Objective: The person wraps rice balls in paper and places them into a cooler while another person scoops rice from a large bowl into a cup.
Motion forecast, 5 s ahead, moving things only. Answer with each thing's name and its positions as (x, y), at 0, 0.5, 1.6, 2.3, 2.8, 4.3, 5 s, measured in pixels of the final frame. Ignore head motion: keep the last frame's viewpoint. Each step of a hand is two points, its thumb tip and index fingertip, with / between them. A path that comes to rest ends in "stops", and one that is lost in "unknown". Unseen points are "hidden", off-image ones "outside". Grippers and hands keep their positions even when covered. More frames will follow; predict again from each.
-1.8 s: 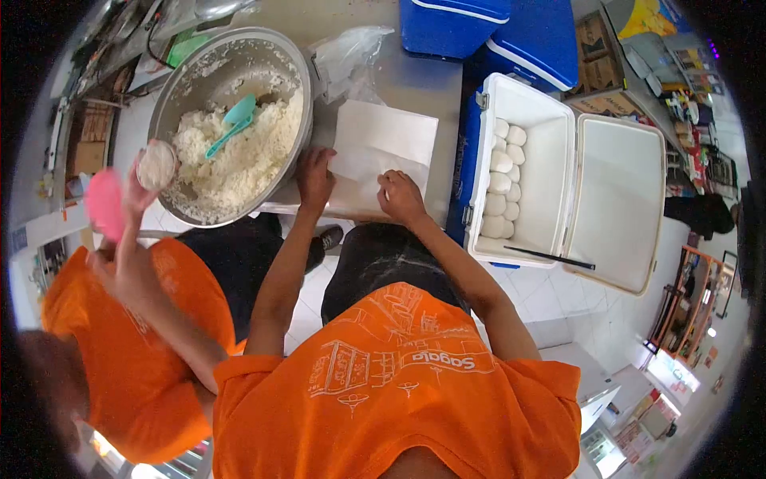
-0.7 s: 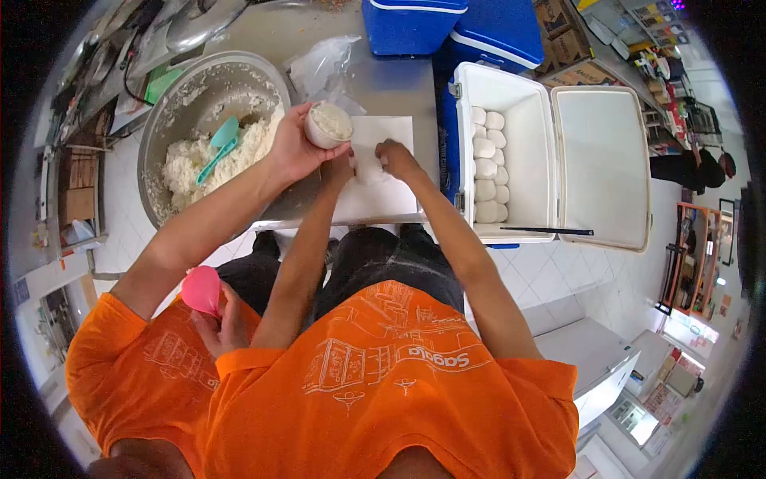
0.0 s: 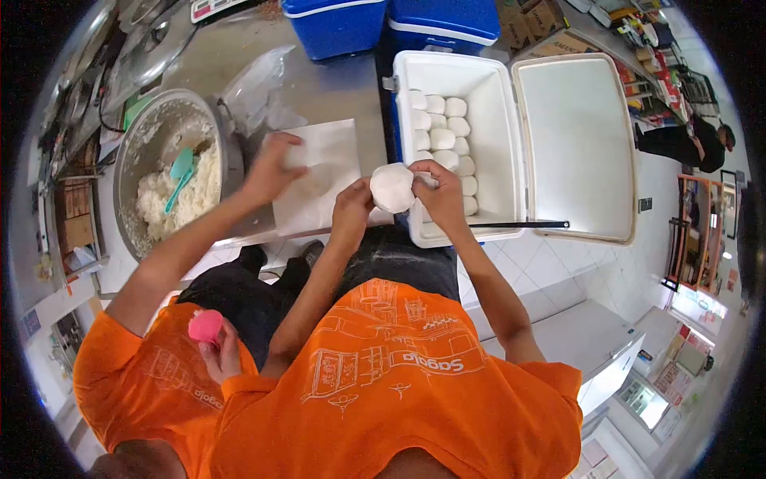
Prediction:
rice ball in white paper: (391, 188) (411, 151) hidden hidden hidden hidden hidden
rice ball in white paper: (314, 181) (314, 181) (314, 181) (314, 181) (314, 181) (300, 188) (311, 188)
left hand: (377, 179)/(381, 177) (419, 129)/(407, 128) (296, 242)/(299, 213) (304, 226)/(299, 220) (304, 226)/(297, 221) (295, 188)/(287, 175) (284, 184)/(277, 173)
right hand: (414, 176)/(410, 167) (420, 152)/(422, 133) (421, 107)/(424, 94) (320, 217)/(325, 211) (318, 216)/(321, 210) (313, 182)/(312, 177) (326, 176)/(324, 163)

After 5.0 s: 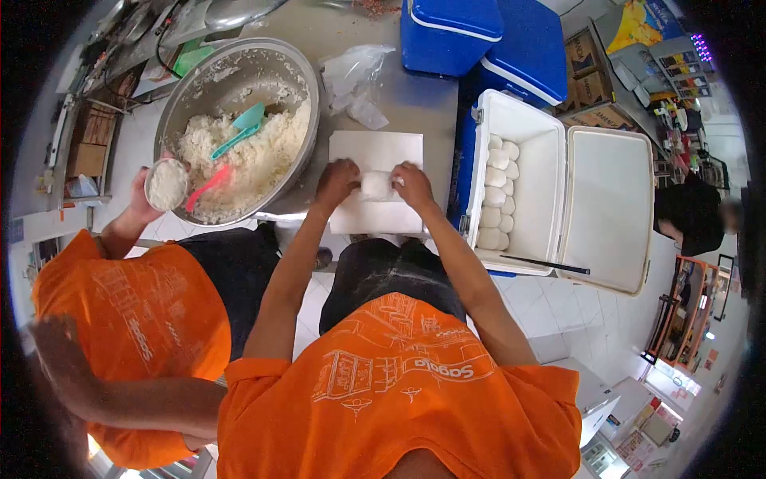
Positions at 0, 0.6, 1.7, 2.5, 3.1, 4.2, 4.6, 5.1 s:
rice ball in white paper: (376, 184) (376, 179) (482, 176) (509, 152) hidden hidden hidden hidden
left hand: (355, 172)/(351, 159) (360, 170)/(357, 160) (499, 164)/(485, 165) (398, 210)/(394, 206) (352, 229)/(352, 223) (377, 220)/(369, 215) (375, 214)/(371, 214) (357, 218)/(356, 214)
right hand: (396, 178)/(398, 164) (397, 179)/(396, 173) (502, 179)/(503, 169) (495, 130)/(494, 129) (421, 214)/(415, 202) (386, 216)/(387, 211) (385, 213)/(389, 212) (403, 215)/(404, 209)

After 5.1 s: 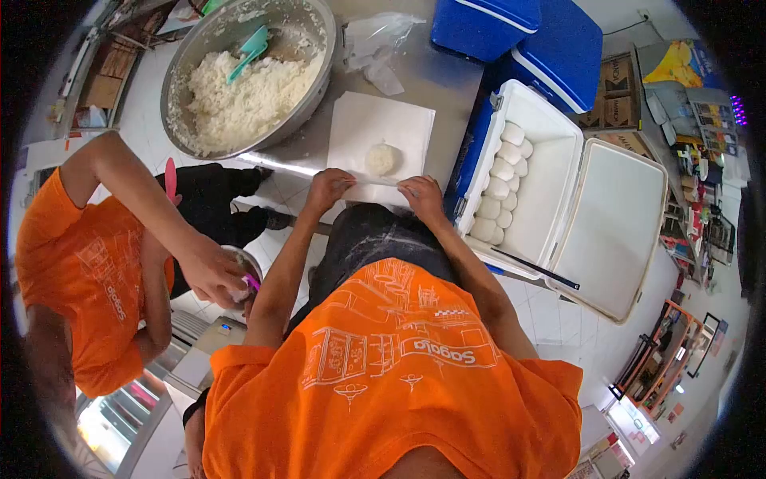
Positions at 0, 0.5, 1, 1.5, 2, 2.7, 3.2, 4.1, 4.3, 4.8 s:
rice ball in white paper: (382, 159) (383, 156) (382, 156) (371, 165) (381, 156) (382, 156) (385, 148) (404, 159) (432, 161) hidden
left hand: (352, 179)/(351, 175) (387, 185)/(389, 161) (387, 180)/(389, 155) (340, 167)/(349, 149) (367, 143)/(365, 129) (363, 162)/(367, 153) (369, 147)/(370, 137) (419, 138)/(414, 146) (448, 137)/(440, 142) (495, 168)/(493, 161)
right hand: (399, 185)/(402, 179) (419, 159)/(425, 169) (401, 107)/(405, 102) (392, 178)/(389, 172) (401, 147)/(404, 142) (401, 148)/(405, 147) (403, 149)/(404, 146) (423, 151)/(421, 148) (447, 148)/(450, 145) (504, 224)/(514, 213)

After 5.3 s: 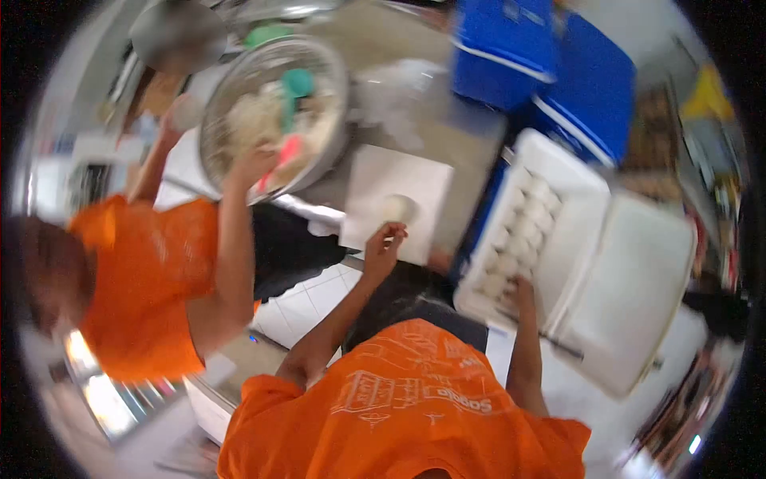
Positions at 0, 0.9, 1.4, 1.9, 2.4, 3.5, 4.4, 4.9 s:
rice ball in white paper: (396, 210) (396, 210) (396, 210) (396, 210) (396, 210) (394, 219) (377, 223) (400, 212)
left hand: (402, 231)/(403, 226) (357, 231)/(356, 228) (375, 244)/(371, 239) (374, 241)/(370, 233) (376, 237)/(376, 232) (402, 235)/(401, 207) (347, 205)/(348, 195) (377, 211)/(380, 202)
right hand: (504, 288)/(511, 276) (379, 245)/(375, 227) (385, 241)/(381, 231) (377, 242)/(377, 232) (396, 240)/(399, 236) (430, 212)/(429, 212) (392, 226)/(394, 217) (412, 221)/(415, 209)

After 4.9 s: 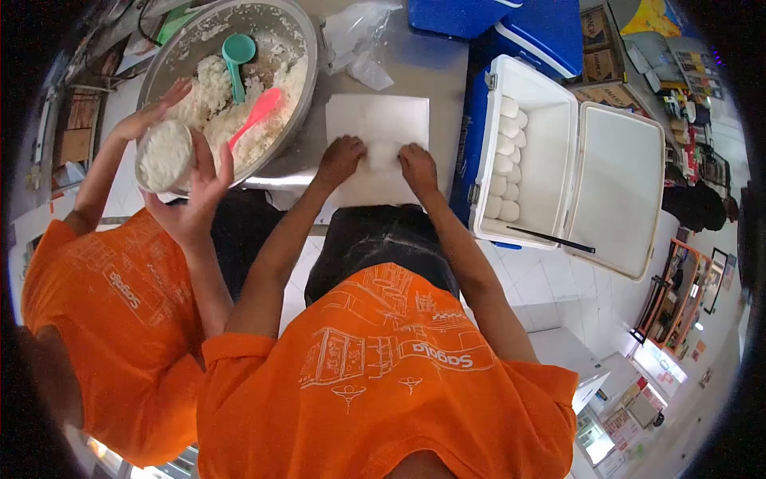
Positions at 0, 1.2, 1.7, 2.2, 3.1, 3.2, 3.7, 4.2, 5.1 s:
rice ball in white paper: (382, 156) (443, 178) (487, 153) (523, 172) hidden hidden hidden hidden hidden
left hand: (362, 159)/(363, 149) (356, 161)/(375, 154) (514, 139)/(500, 139) (527, 151)/(520, 146) (359, 193)/(361, 188) (362, 192)/(362, 187) (377, 189)/(370, 186) (366, 190)/(363, 183) (396, 182)/(392, 150)
right hand: (401, 160)/(401, 148) (459, 176)/(457, 167) (503, 156)/(506, 141) (521, 174)/(527, 165) (391, 200)/(387, 188) (386, 196)/(383, 189) (386, 186)/(384, 178) (395, 187)/(398, 181) (402, 124)/(405, 124)

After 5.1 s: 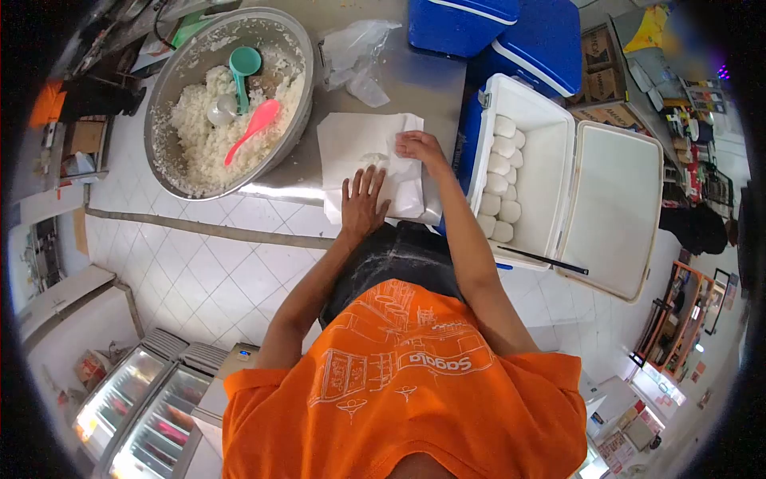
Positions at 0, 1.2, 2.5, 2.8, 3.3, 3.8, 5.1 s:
rice ball in white paper: (373, 165) (370, 165) (371, 181) (373, 177) (372, 168) (376, 161) (373, 171)
left hand: (387, 198)/(383, 166) (376, 179)/(370, 163) (353, 190)/(353, 178) (354, 179)/(354, 177) (353, 167)/(353, 165) (355, 154)/(353, 133) (369, 145)/(367, 150)
right hand: (396, 141)/(399, 141) (376, 126)/(373, 114) (390, 180)/(386, 167) (392, 173)/(387, 166) (392, 168)/(389, 162) (393, 160)/(398, 146) (389, 159)/(398, 155)

